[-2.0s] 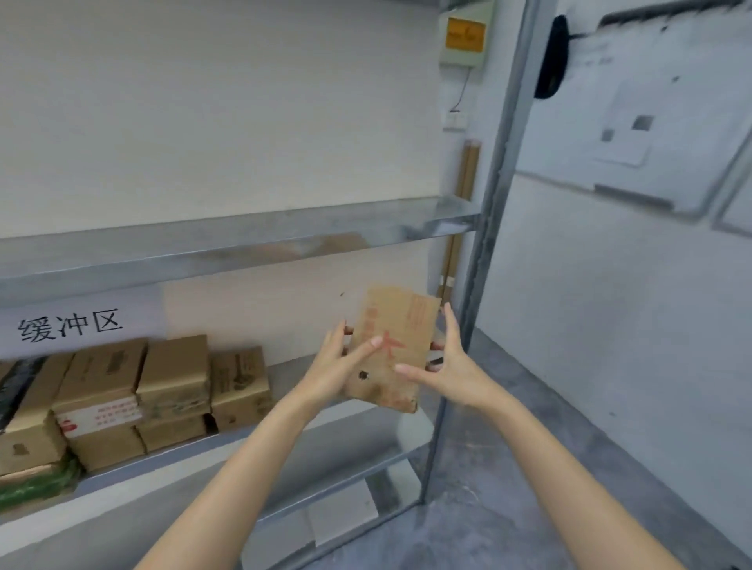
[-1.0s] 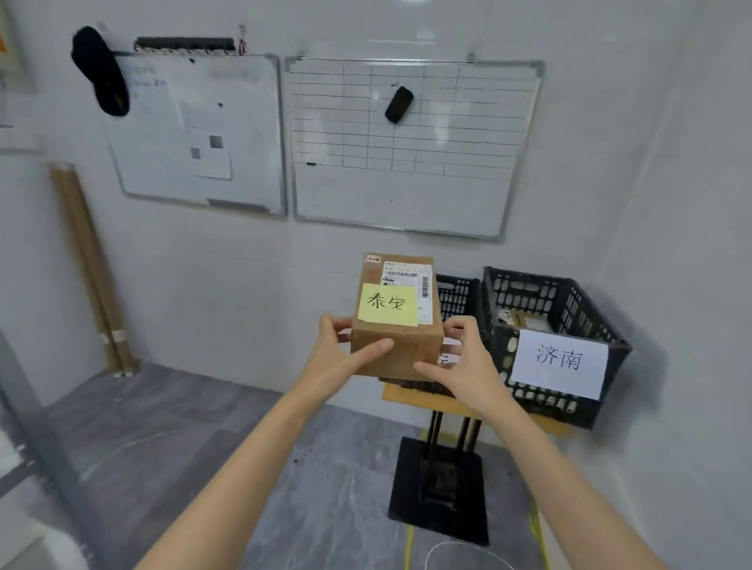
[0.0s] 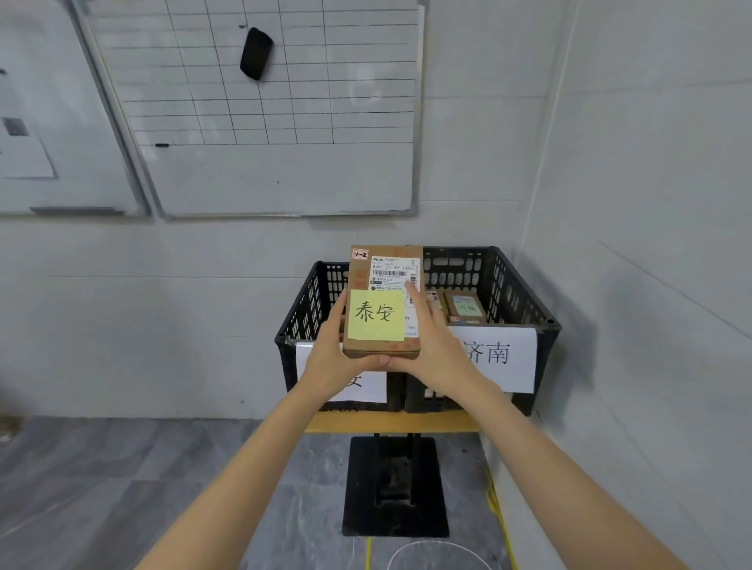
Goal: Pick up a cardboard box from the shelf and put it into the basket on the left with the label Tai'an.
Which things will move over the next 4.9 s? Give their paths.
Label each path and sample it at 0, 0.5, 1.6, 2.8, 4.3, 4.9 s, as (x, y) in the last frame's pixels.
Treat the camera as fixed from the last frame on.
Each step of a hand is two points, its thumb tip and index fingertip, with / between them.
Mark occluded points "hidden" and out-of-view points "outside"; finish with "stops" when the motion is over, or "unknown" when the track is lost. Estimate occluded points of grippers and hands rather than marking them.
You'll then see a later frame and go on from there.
cardboard box with yellow note: (384, 302) (332, 258) (341, 270) (335, 310) hidden hidden
left hand: (390, 358)/(358, 288) (339, 296)/(320, 254) (340, 289)/(327, 268) (327, 329)/(324, 304) outside unknown
right hand: (374, 357)/(408, 276) (328, 297)/(353, 249) (349, 286)/(351, 258) (365, 274)/(365, 261) outside unknown

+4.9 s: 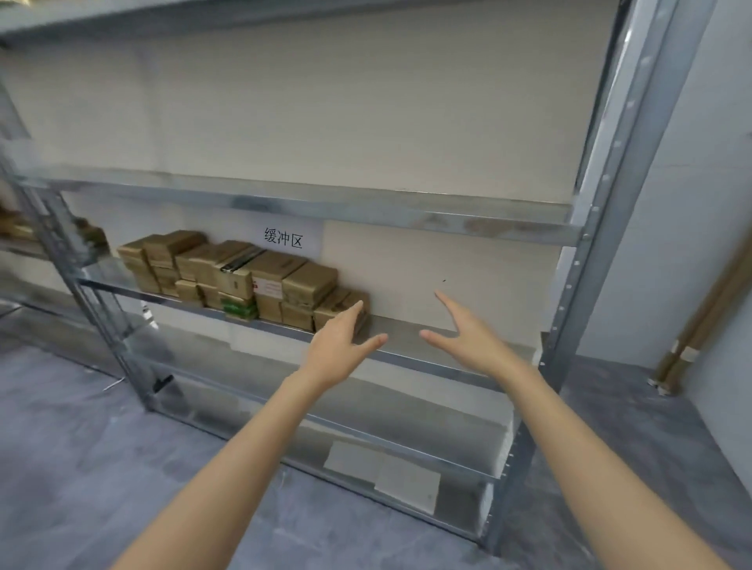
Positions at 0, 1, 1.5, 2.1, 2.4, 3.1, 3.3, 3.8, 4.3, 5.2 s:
cardboard box with handshake logo and green note: (342, 308) (343, 305) (347, 313) (353, 316) (379, 318) outside outside hidden hidden hidden
left hand: (387, 332)/(359, 297) (342, 317)/(325, 286) (339, 322)/(329, 294) (341, 325)/(336, 309) (352, 318)/(358, 303) (737, 423)/outside outside unknown
right hand: (420, 331)/(435, 289) (336, 321)/(356, 293) (347, 326)/(356, 301) (354, 328)/(363, 298) (366, 324)/(401, 290) outside unknown

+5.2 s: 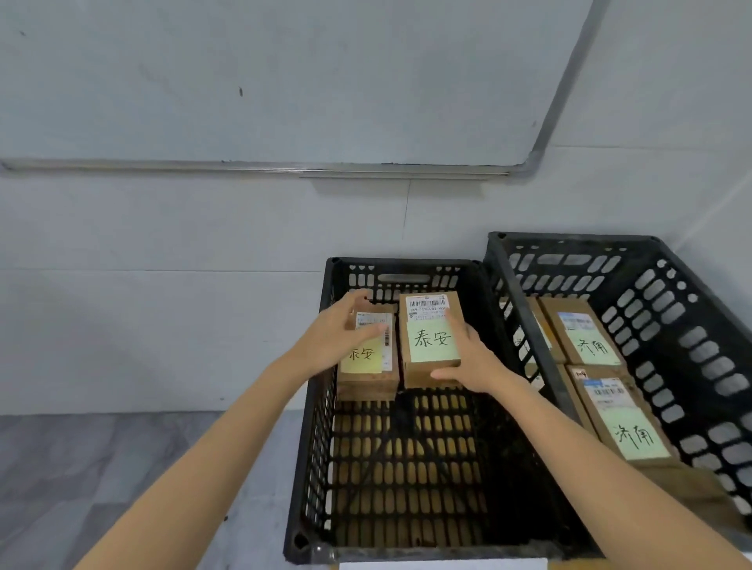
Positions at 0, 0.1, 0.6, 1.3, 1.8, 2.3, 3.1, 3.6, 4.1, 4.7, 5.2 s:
cardboard box with handshake logo and green note: (431, 337) (430, 338) (424, 342) (421, 341) (422, 343) (428, 375) stops
left hand: (384, 320)/(371, 285) (381, 320)/(369, 283) (383, 322)/(369, 277) (383, 326)/(367, 281) (382, 325)/(364, 281) (282, 419)/(215, 350) unknown
right hand: (432, 373)/(449, 306) (431, 373)/(448, 308) (426, 382)/(438, 325) (424, 381)/(433, 323) (435, 365)/(438, 319) (330, 367)/(337, 279) unknown

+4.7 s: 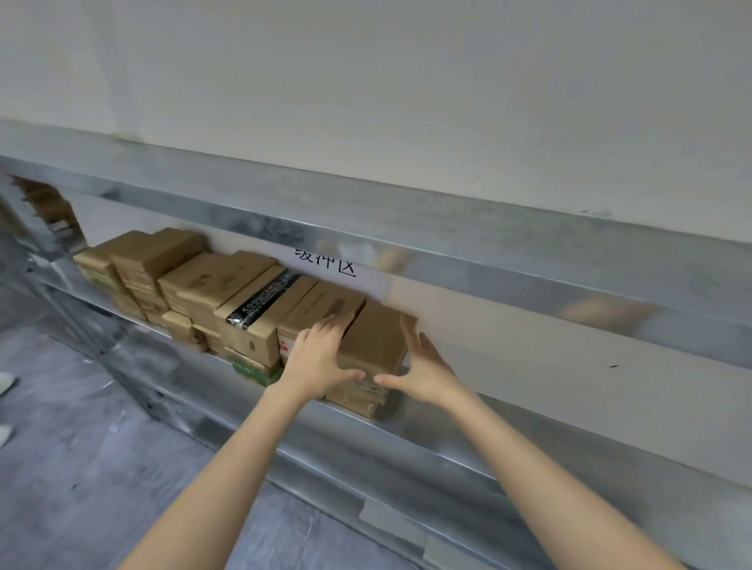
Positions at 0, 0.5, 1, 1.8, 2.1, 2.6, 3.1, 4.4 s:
cardboard box with green-printed tape and green note: (376, 344) (382, 344) (383, 343) (548, 461) outside hidden hidden hidden
left hand: (365, 370)/(348, 307) (374, 370)/(360, 308) (377, 372)/(362, 313) (542, 467)/(509, 376) outside unknown
right hand: (373, 378)/(403, 315) (376, 380)/(401, 324) (378, 378)/(403, 320) (519, 507)/(655, 443) outside unknown

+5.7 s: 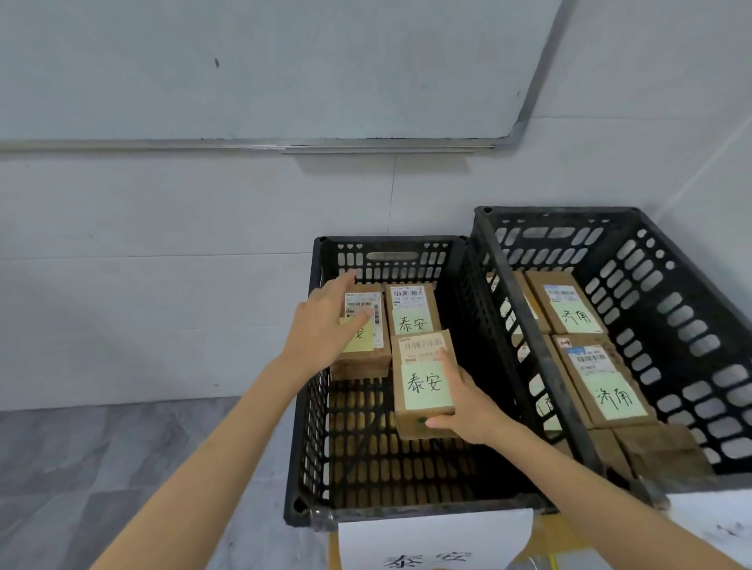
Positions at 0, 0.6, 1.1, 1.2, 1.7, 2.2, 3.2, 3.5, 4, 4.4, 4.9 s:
cardboard box with handshake logo and green note: (412, 309) (412, 309) (410, 313) (410, 313) (415, 311) (423, 299) (424, 298) (418, 296) (415, 282) (427, 290) (427, 292)
left hand: (370, 305)/(355, 267) (377, 303)/(359, 263) (370, 315)/(359, 275) (367, 320)/(353, 281) (370, 313)/(360, 281) (379, 317)/(369, 286) (393, 293)/(396, 268) (393, 297)/(390, 270) (387, 295)/(380, 260) (397, 307)/(391, 276) (393, 304)/(386, 275)
right hand: (426, 422)/(444, 345) (430, 441)/(436, 360) (417, 331)/(424, 321) (404, 322)/(427, 305) (389, 313)/(435, 281) (406, 307)/(427, 256) (409, 306)/(417, 264) (389, 303)/(412, 267) (417, 304)/(394, 240) (434, 318)/(403, 260) (439, 314)/(400, 261)

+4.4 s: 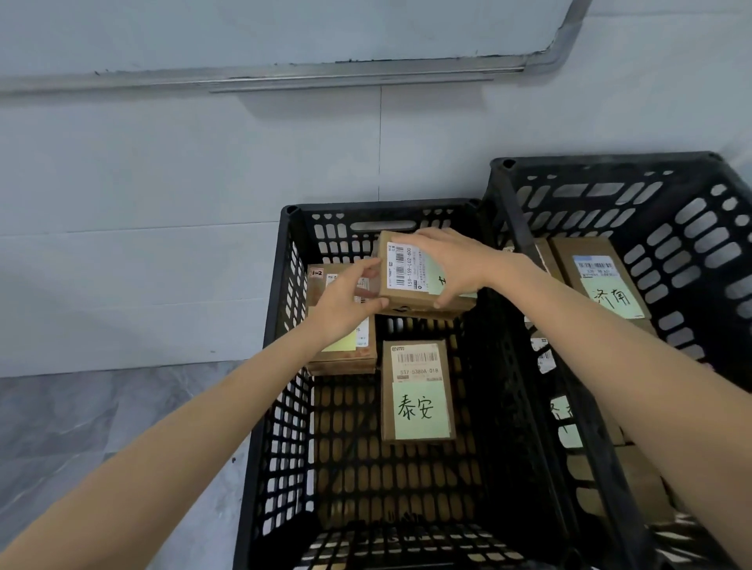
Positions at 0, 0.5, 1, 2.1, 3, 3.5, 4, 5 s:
cardboard box with handshake logo and green note: (425, 274) (425, 272) (410, 285) (413, 288) (413, 288) (413, 288) (413, 288) hidden
cardboard box with green-printed tape and green note: (417, 391) (417, 391) (417, 391) (425, 384) (417, 349) (415, 349) (419, 366) hidden
left hand: (386, 298)/(380, 257) (381, 294)/(373, 255) (369, 284)/(365, 253) (362, 311)/(364, 278) (362, 305)/(363, 278) (366, 302)/(369, 277) (334, 273)/(322, 225) unknown
right hand: (434, 309)/(396, 234) (441, 302)/(393, 233) (428, 316)/(382, 264) (394, 391)/(443, 316) (435, 378)/(385, 308) (430, 377)/(386, 314) (403, 294)/(396, 232) unknown

